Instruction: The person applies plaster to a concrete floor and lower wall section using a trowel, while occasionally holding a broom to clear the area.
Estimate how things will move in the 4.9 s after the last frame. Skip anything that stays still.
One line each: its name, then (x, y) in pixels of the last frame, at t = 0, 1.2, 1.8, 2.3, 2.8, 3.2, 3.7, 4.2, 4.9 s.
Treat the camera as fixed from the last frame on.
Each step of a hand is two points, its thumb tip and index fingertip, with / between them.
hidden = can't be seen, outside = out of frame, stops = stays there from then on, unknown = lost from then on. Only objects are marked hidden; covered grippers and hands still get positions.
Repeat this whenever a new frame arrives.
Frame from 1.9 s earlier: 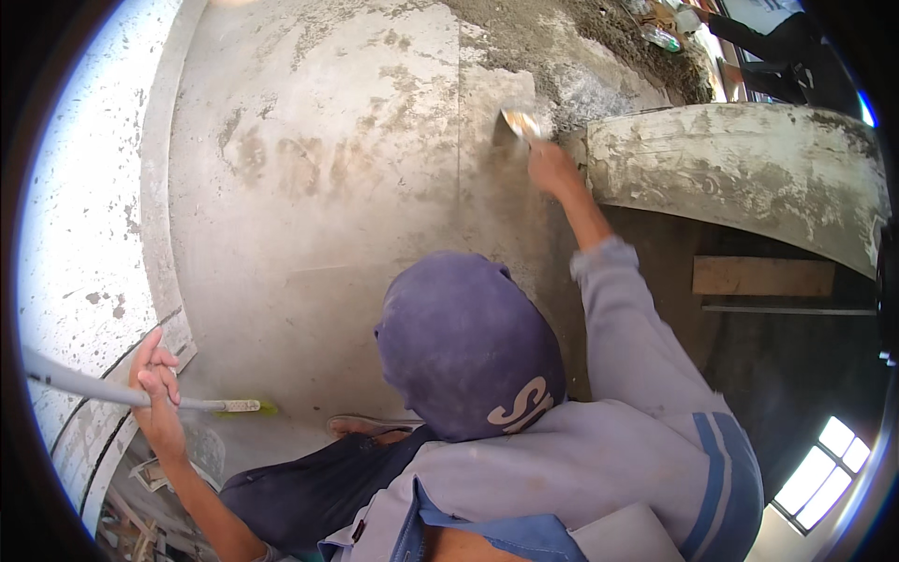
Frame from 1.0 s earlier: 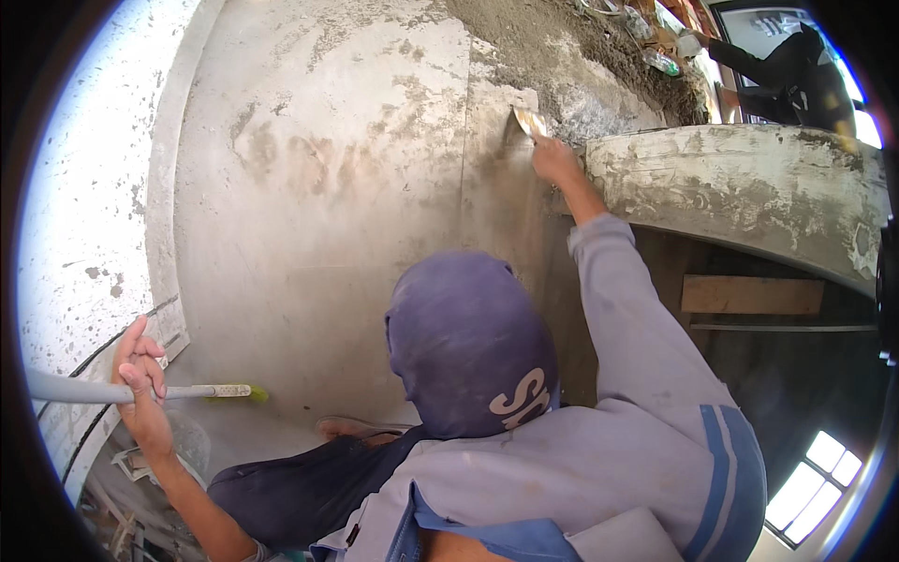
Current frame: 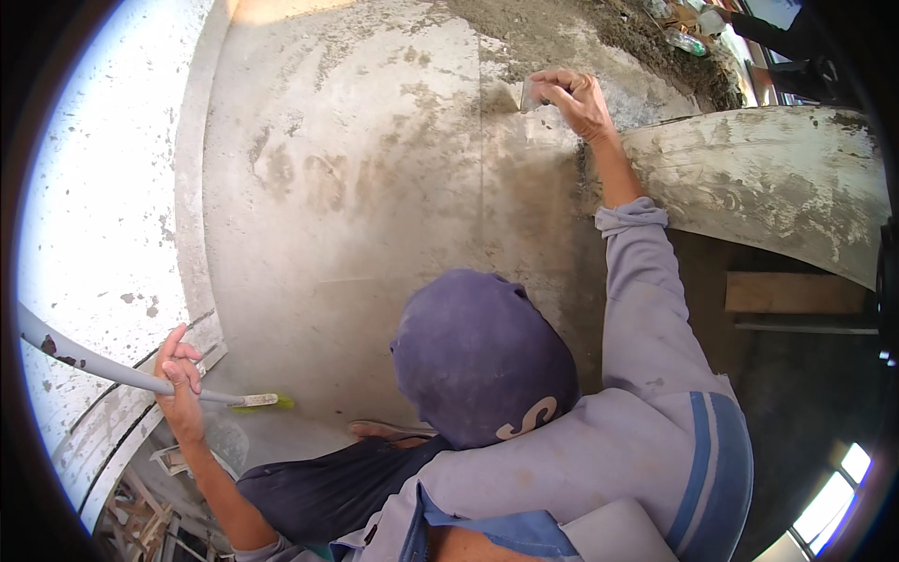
metal putty knife with black and yellow handle: (534, 93) (513, 140) (489, 195) (495, 190) (538, 141) (513, 141) (459, 153) (431, 147) (506, 107)
broom with gray handle and green bristles: (174, 389) (185, 377) (180, 391) (183, 395) (184, 399) (185, 400) (189, 414) (187, 418) (244, 155)
left hand: (163, 363)/(178, 327) (179, 349)/(192, 317) (173, 364)/(186, 328) (171, 368)/(184, 327) (175, 374)/(187, 333) (172, 376)/(189, 334) (177, 388)/(192, 343) (177, 398)/(193, 354) (276, 76)/(270, 130)
right hand: (543, 86)/(536, 85) (455, 163)/(450, 158) (436, 237)/(429, 232) (448, 234)/(443, 229) (485, 166)/(480, 161) (469, 175)/(459, 165) (412, 204)/(397, 196) (396, 207)/(375, 198) (498, 114)/(494, 104)

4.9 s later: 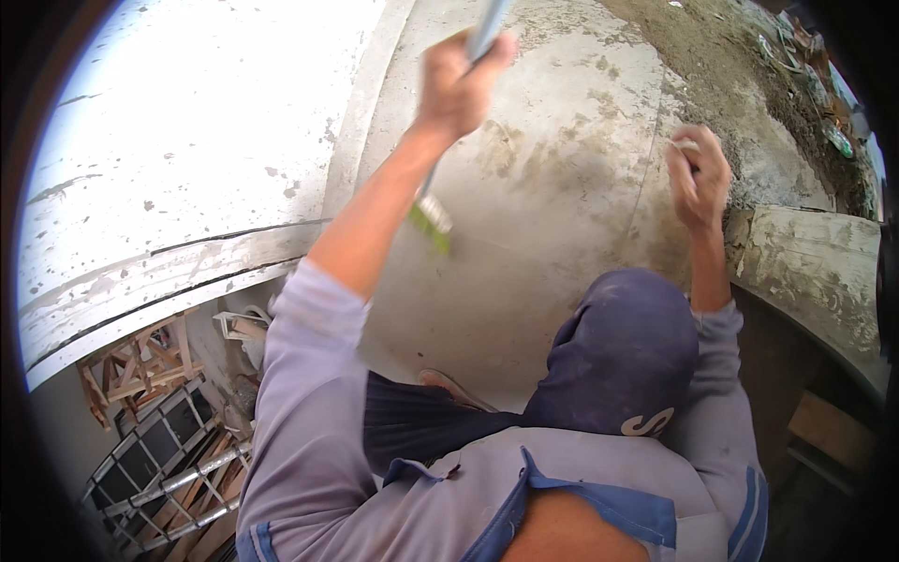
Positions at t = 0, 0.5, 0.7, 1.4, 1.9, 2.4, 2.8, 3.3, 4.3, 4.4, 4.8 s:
metal putty knife with black and yellow handle: (683, 145) (637, 187) (624, 194) (611, 194) (546, 212) (507, 251) (428, 273) (385, 268) (336, 252) (346, 253) (328, 257)
broom with gray handle and green bristles: (457, 91) (329, 86) (377, 65) (339, 83) (308, 169) (232, 191) (186, 310) (178, 323) (181, 327) (186, 322) (188, 320)
left hand: (505, 40)/(486, 81) outside/(347, 47) outside/(393, 27) (345, 14)/(344, 40) (309, 76)/(317, 111) (86, 131)/(125, 121) (130, 279)/(156, 264) (146, 300)/(162, 269) (154, 313)/(161, 267) (159, 305)/(166, 262) (151, 298)/(158, 263)
right hand: (675, 148)/(674, 138) (626, 192)/(626, 187) (617, 198)/(616, 193) (608, 199)/(605, 194) (503, 158)/(518, 139) (523, 239)/(524, 218) (448, 290)/(440, 279) (399, 278)/(395, 272) (336, 276)/(340, 262) (345, 279)/(356, 262) (333, 282)/(338, 252)

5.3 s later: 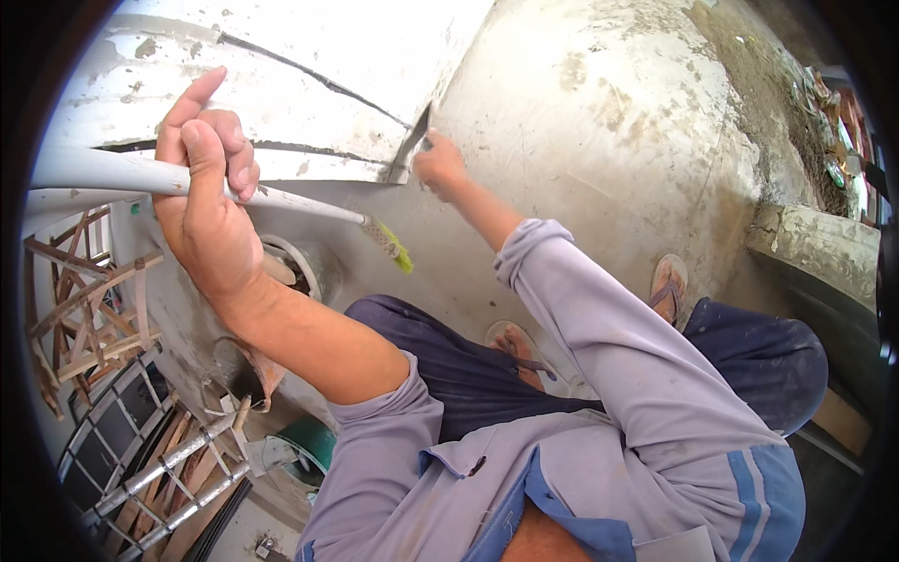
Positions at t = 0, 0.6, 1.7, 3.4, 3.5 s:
metal putty knife with black and yellow handle: (426, 131) (439, 97) (441, 84) (419, 55) (438, 21)
broom with gray handle and green bristles: (246, 192) (252, 185) (257, 171) (233, 165) (230, 173)
left hand: (190, 111)/(222, 74) (163, 120)/(215, 80) (166, 124)/(218, 89) (183, 103)/(243, 93) (188, 114)/(245, 104)
right hand: (423, 163)/(429, 135) (447, 122)/(452, 92) (451, 131)/(447, 92) (422, 111)/(421, 68) (427, 65)/(438, 25)

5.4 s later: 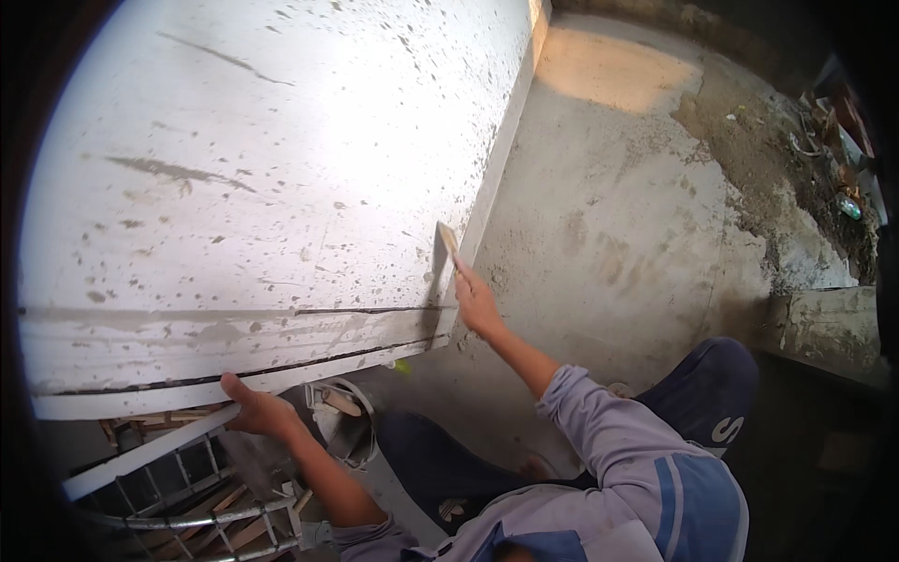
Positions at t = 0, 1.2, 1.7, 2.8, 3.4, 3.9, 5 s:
metal putty knife with black and yellow handle: (452, 249) (518, 98) (482, 176) (489, 239) (504, 175) (493, 358) (676, 295)
broom with gray handle and green bristles: (225, 416) (200, 434) (193, 446) (193, 442) (192, 442) (200, 436) (410, 347)
left hand: (221, 373)/(213, 388) (206, 403)/(218, 400) (206, 406)/(219, 415) (206, 396)/(211, 407) (198, 416)/(205, 412) (214, 394)/(206, 404) (409, 318)/(414, 323)
right hand: (459, 264)/(459, 241) (522, 113)/(516, 109) (493, 194)/(487, 169) (498, 256)/(491, 242) (505, 194)/(504, 183) (519, 331)/(510, 311) (671, 334)/(672, 306)

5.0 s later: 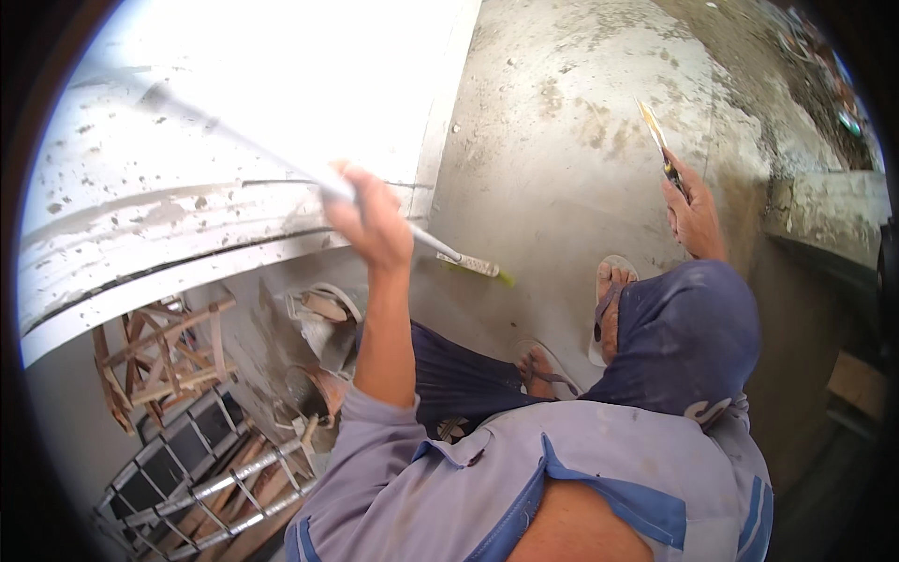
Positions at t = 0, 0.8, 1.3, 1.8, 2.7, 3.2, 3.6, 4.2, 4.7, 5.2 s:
metal putty knife with black and yellow handle: (660, 143) (703, 213) (721, 237) (716, 237) outside hidden outside (411, 6) (438, 138) (440, 173)
broom with gray handle and green bristles: (358, 200) (509, 83) (565, 70) (580, 22) (64, 294) hidden hidden (79, 333) (82, 345) (109, 386)
left hand: (352, 165)/(360, 174) (552, 18)/(536, 45) outside unknown
right hand: (662, 185)/(659, 157) (708, 257)/(710, 228) (715, 279)/(719, 253) (716, 279)/(723, 252) outside unknown

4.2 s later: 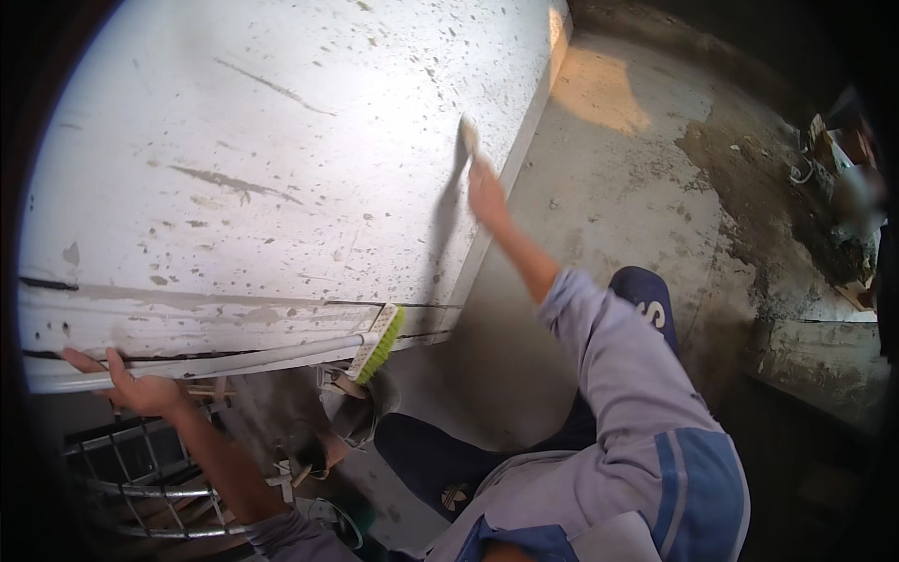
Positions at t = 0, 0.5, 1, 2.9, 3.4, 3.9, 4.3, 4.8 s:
metal putty knife with black and yellow handle: (472, 143) (471, 262) (467, 293) (557, 155) (533, 293) hidden outside (504, 485)
broom with gray handle and green bristles: (155, 372) (148, 375) (154, 406) (202, 424) (140, 415) hidden outside outside
left hand: (105, 355)/(70, 350) (99, 346)/(66, 347) (88, 379)/(74, 369) (104, 405)/(101, 407) (112, 387)/(145, 326) unknown
right hand: (467, 184)/(469, 169) (477, 269)/(475, 260) (470, 306)/(469, 296) (554, 170)/(559, 161) (546, 353)/(568, 300) unknown

